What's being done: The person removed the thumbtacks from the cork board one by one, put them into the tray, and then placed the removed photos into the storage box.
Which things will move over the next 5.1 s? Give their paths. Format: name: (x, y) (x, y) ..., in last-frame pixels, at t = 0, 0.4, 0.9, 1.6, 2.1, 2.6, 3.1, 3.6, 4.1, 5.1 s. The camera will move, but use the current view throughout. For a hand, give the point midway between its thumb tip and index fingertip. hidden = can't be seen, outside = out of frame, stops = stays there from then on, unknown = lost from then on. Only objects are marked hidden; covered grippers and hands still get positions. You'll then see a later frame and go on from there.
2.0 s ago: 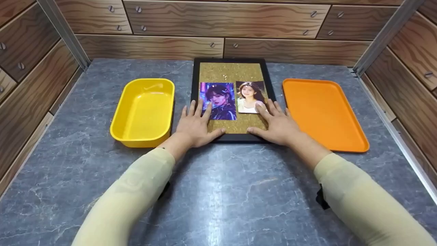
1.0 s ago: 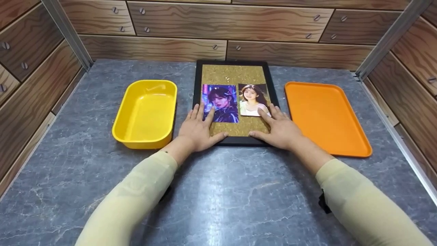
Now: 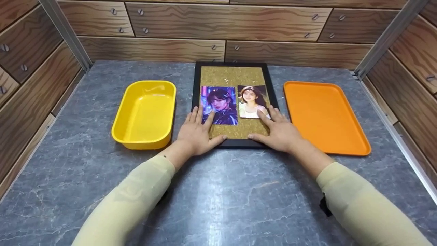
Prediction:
black-framed cork board: (234, 102) (234, 104) (234, 105) (234, 107) (234, 110) (235, 112) (235, 116) (236, 118) stops
small clear thumbtack: (249, 87) (249, 89) (249, 90) (250, 92) (250, 95) (250, 97) (251, 100) (251, 102) stops

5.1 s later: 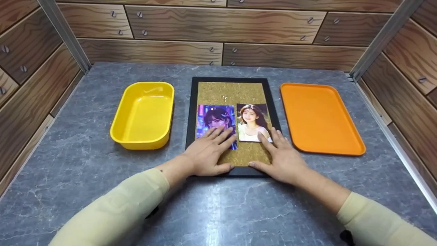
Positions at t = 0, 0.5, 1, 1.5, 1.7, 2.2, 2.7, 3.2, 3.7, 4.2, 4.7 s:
left hand: (241, 152) (249, 154) stops

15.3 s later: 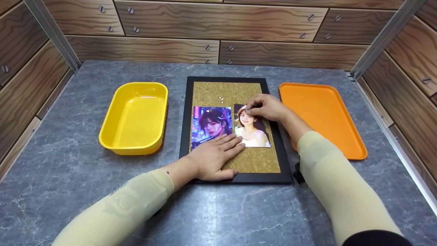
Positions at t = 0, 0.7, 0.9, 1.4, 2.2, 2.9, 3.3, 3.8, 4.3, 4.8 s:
small clear thumbtack: (245, 108) (245, 108) (245, 108) (246, 107) (246, 105) (256, 102) (264, 100) (273, 101) (280, 101) (286, 103)
right hand: (252, 115) (252, 115) (252, 114) (253, 112) (253, 109) (263, 106) (271, 106) (279, 107) (285, 107) (291, 108)

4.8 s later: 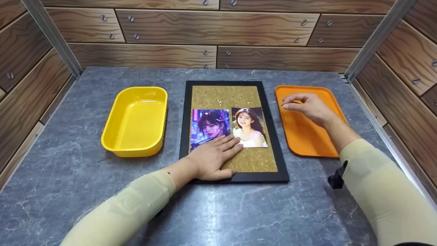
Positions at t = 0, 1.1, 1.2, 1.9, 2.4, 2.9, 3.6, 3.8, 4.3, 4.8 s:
small clear thumbtack: (282, 105) (290, 108) (291, 108) (294, 111) (296, 114) (296, 116) (295, 120) stops
right hand: (287, 110) (295, 113) (296, 114) (299, 116) (301, 119) (301, 119) (299, 123) stops

